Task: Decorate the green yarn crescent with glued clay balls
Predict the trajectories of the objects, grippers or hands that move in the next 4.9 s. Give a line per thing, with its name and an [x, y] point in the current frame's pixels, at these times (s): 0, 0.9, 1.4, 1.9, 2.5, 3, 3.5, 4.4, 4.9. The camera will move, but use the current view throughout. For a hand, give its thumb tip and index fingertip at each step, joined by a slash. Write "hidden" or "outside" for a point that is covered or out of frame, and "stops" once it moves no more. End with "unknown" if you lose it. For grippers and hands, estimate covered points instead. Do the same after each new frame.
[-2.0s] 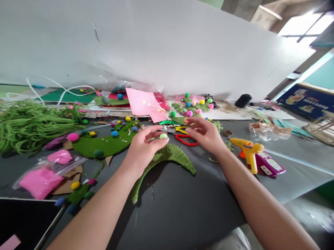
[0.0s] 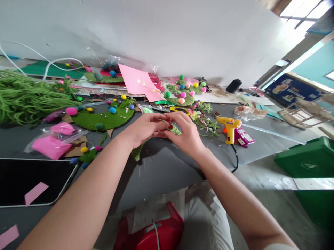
green yarn crescent: [151, 138] [154, 157] [156, 160] [157, 161] [155, 161] [154, 159] [156, 161] stops
light green clay ball: hidden [150, 119] hidden hidden [156, 122] [159, 118] [163, 121] stops
yellow hot glue gun: [229, 126] [229, 126] [229, 126] [237, 125] [196, 122] [195, 124] stops
left hand: [175, 122]/[173, 122] [161, 114]/[163, 115] [169, 124]/[171, 117] [167, 128]/[170, 126] [164, 126]/[168, 119] [162, 121]/[163, 115] [167, 126]/[165, 120] stops
right hand: [166, 129]/[163, 117] [174, 130]/[166, 120] [233, 138]/[238, 138] [227, 129]/[227, 131] [190, 122]/[190, 135] [189, 124]/[193, 139] [189, 127]/[196, 140] [199, 142]/[190, 133] [198, 148]/[189, 135]

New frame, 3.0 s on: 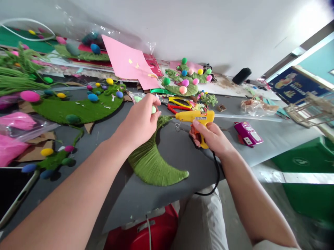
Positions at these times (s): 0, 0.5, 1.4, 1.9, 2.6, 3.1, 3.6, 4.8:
light green clay ball: [153, 110] [159, 115] [157, 115] [158, 115] [158, 115] [157, 115] [158, 115] hidden
yellow hot glue gun: [199, 119] [188, 123] [189, 123] [187, 125] [184, 124] [187, 125] [184, 126] [185, 126]
left hand: [157, 114]/[159, 107] [163, 121]/[161, 113] [163, 122]/[161, 114] [162, 122]/[160, 114] [162, 122]/[160, 115] [162, 122]/[161, 115] [163, 122]/[162, 115] [159, 111]/[159, 116]
right hand: [192, 120]/[194, 137] [191, 123]/[198, 139] [202, 143]/[192, 131] [202, 150]/[190, 133] [192, 125]/[187, 134] [189, 127]/[193, 143] stops

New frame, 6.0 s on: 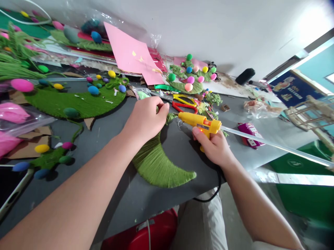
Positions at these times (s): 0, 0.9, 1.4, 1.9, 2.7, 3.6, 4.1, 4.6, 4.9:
yellow hot glue gun: hidden [203, 123] hidden hidden [202, 125] hidden [195, 127] [196, 126] hidden
left hand: [168, 105]/[161, 116] [168, 105]/[162, 115] [168, 104]/[170, 106] stops

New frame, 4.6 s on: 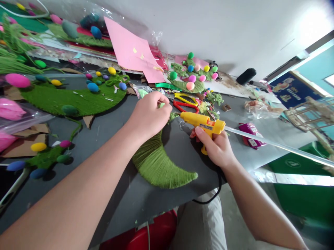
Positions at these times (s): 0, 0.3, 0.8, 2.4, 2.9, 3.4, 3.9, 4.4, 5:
light green clay ball: [162, 105] [162, 105] [162, 105] hidden [161, 106] [161, 104] [170, 102] [185, 96] [178, 111]
yellow hot glue gun: [207, 124] [207, 124] [207, 124] [214, 129] [234, 130] [236, 126] stops
right hand: [195, 128]/[193, 136] [195, 128]/[200, 141] [195, 128]/[191, 132] [201, 133]/[201, 138] [219, 135]/[221, 134] [247, 133]/[251, 135] [199, 123]/[201, 110] [182, 99]/[181, 92] [177, 115]/[176, 107]

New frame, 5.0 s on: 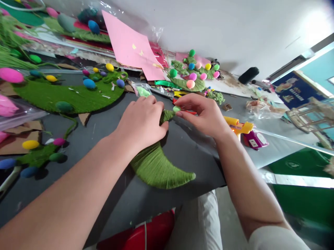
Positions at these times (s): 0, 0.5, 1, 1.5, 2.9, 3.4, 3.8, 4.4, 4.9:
left hand: [165, 122]/[162, 114] [165, 121]/[162, 112] [165, 121]/[162, 111] [165, 121]/[162, 111] [169, 116]/[176, 115] [160, 114]/[163, 117] stops
right hand: [175, 114]/[175, 106] [173, 116]/[171, 110] [175, 112]/[171, 109] [178, 108]/[171, 104] [174, 113]/[171, 110] [169, 115]/[165, 109] [186, 93]/[179, 91] [187, 96]/[187, 92] [185, 97]/[186, 85]

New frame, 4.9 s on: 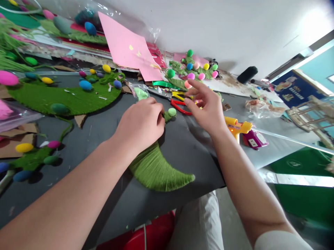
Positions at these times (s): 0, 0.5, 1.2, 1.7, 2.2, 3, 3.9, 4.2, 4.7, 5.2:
light green clay ball: [172, 112] [171, 111] [169, 111] [172, 112] [172, 112] [170, 103] [169, 103] [169, 98] [173, 96] [181, 97]
yellow hot glue gun: [235, 126] [235, 126] [235, 126] [235, 126] [235, 126] [235, 126] [235, 126] [235, 126] [233, 128] [286, 119]
left hand: [159, 117]/[162, 117] [159, 116]/[162, 116] [159, 115]/[162, 117] [159, 116]/[163, 116] [167, 122]/[162, 114] [166, 117]/[163, 106] [165, 116]/[162, 106] [165, 112]/[163, 104] [172, 118]/[170, 105] [171, 116]/[179, 101]
right hand: [183, 97]/[184, 85] [166, 111]/[168, 112] [167, 109]/[166, 111] [174, 99]/[173, 111] [185, 112]/[176, 107] [176, 112]/[170, 107] [175, 114]/[168, 110] [182, 103]/[185, 115] [230, 144]/[233, 139] [242, 133]/[232, 128]

